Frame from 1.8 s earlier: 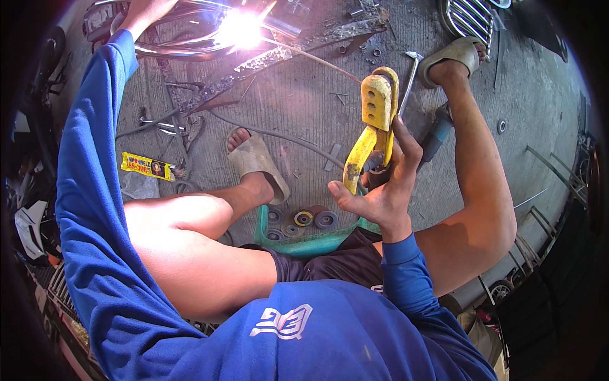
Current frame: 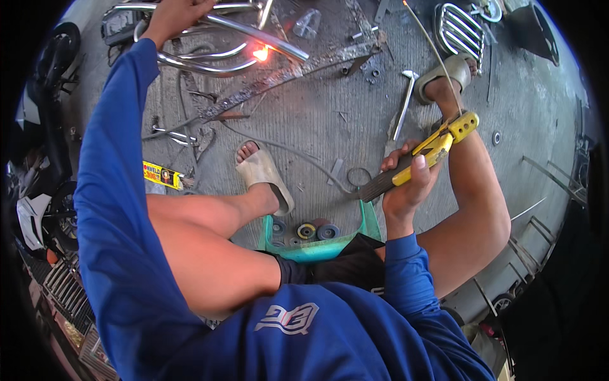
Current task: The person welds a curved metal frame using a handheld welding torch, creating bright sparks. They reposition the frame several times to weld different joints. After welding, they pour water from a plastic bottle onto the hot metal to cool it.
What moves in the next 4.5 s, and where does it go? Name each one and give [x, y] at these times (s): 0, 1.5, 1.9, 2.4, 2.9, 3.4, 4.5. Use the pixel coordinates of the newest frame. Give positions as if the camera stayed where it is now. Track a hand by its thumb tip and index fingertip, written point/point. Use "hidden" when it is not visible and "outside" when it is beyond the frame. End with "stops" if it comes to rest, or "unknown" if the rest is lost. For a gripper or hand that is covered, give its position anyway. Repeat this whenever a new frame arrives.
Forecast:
curved chrome tube frame: [221, 38] [105, 191] [113, 210] [113, 225] [87, 226] [104, 191] [132, 333]
yellow welding electrode holder: [430, 152] [376, 87] stops
left hand: [209, 2]/[192, 12] [84, 206]/[110, 200] [94, 219]/[120, 216] [103, 238]/[127, 232] [89, 238]/[100, 236] [105, 200]/[111, 206] [130, 334]/[137, 333]
right hand: [418, 157]/[430, 137] [384, 91]/[387, 95] [370, 127]/[372, 127] [322, 135]/[376, 156] [103, 321]/[105, 296] [167, 238]/[173, 228] [60, 259]/[60, 251]

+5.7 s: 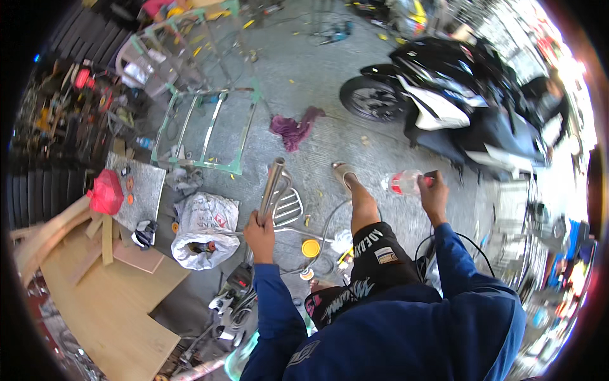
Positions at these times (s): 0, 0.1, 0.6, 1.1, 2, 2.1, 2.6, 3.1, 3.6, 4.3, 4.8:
curved chrome tube frame: [271, 193] [275, 200] [330, 247] [402, 310] [446, 292] [432, 304] [414, 332] [399, 348] [402, 349] [421, 332] [420, 329]
clear plastic bottle with red label: [403, 183] [427, 226] [412, 339] outside [310, 371] [307, 370] [296, 367] [291, 367] outside [373, 360] [372, 358]
left hand: [267, 213]/[261, 220] [269, 219]/[263, 230] [327, 259]/[310, 263] [407, 309]/[392, 316] [456, 290]/[450, 293] [439, 302]/[432, 304] [422, 330]/[417, 332] [408, 346]/[403, 346] [407, 346]/[402, 347] [424, 332]/[418, 333] [424, 328]/[419, 329]
right hand: [421, 179]/[427, 179] [440, 220]/[447, 220] [420, 339]/[426, 339] outside [316, 380]/outside outside [297, 375]/[295, 377] [298, 364]/[289, 371] outside [386, 363]/[385, 357] [386, 358]/[382, 353]

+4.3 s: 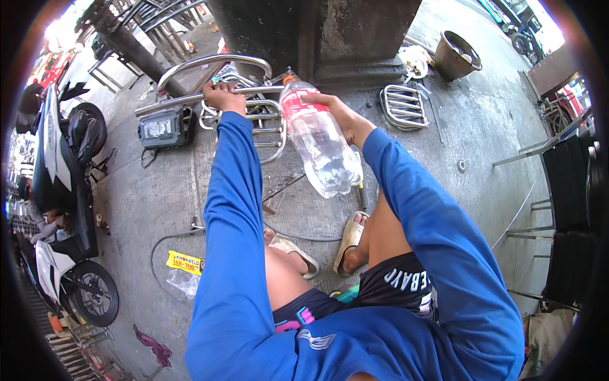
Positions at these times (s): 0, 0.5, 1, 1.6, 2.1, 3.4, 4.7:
curved chrome tube frame: [211, 86] [225, 86] stops
right hand: [305, 100]/[295, 114] [299, 107]/[298, 123] [298, 106]/[299, 121] [300, 105]/[300, 120] [298, 105]/[299, 120] [300, 105]/[302, 119] [301, 107]/[307, 121]

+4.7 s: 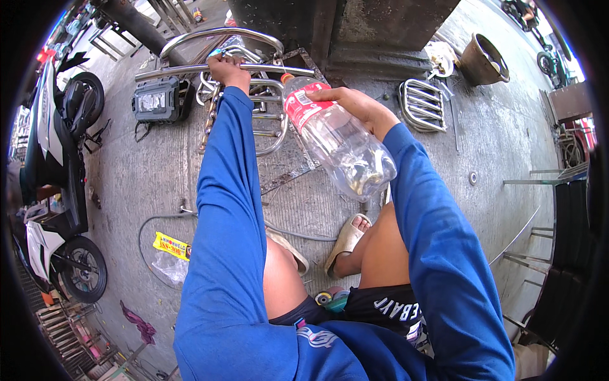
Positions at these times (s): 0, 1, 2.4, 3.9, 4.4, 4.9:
curved chrome tube frame: [225, 57] [224, 57] [225, 56] [249, 82] stops
clear plastic bottle with red label: [337, 136] [336, 136] [336, 138] [347, 146] [348, 142] [348, 140]
left hand: [217, 55]/[222, 62] [217, 54]/[221, 62] [219, 51]/[221, 60] [252, 73]/[242, 69] stops
right hand: [310, 95]/[315, 111] [309, 97]/[314, 112] [309, 98]/[315, 111] [325, 117]/[343, 111] [324, 114]/[341, 110] [325, 109]/[341, 107]

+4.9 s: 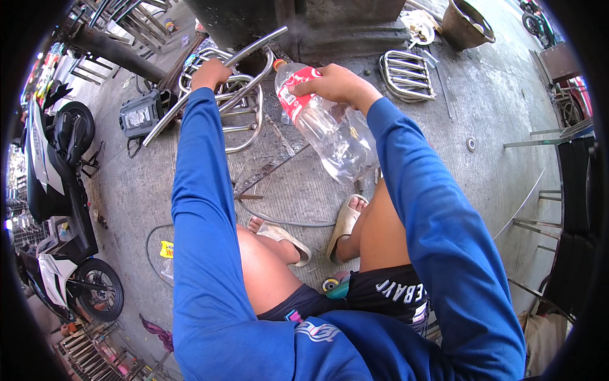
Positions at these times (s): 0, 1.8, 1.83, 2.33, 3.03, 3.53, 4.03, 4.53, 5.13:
clear plastic bottle with red label: [324, 121] [327, 121] [326, 121] [329, 114] [326, 117] [327, 117] [331, 113] [330, 116] [332, 131]
left hand: [224, 73]/[218, 70] [230, 70]/[220, 70] [229, 70]/[220, 71] [238, 73]/[231, 73] [234, 71]/[225, 70] [232, 70]/[223, 69] [234, 65]/[227, 59] [235, 66]/[230, 58] [231, 79]/[227, 69]
right hand: [293, 94]/[313, 89] [295, 97]/[318, 88] [296, 96]/[318, 88] [303, 92]/[318, 84] [300, 95]/[323, 84] [297, 94]/[319, 83] [303, 89]/[323, 83] [300, 93]/[318, 85] [301, 113]/[322, 98]

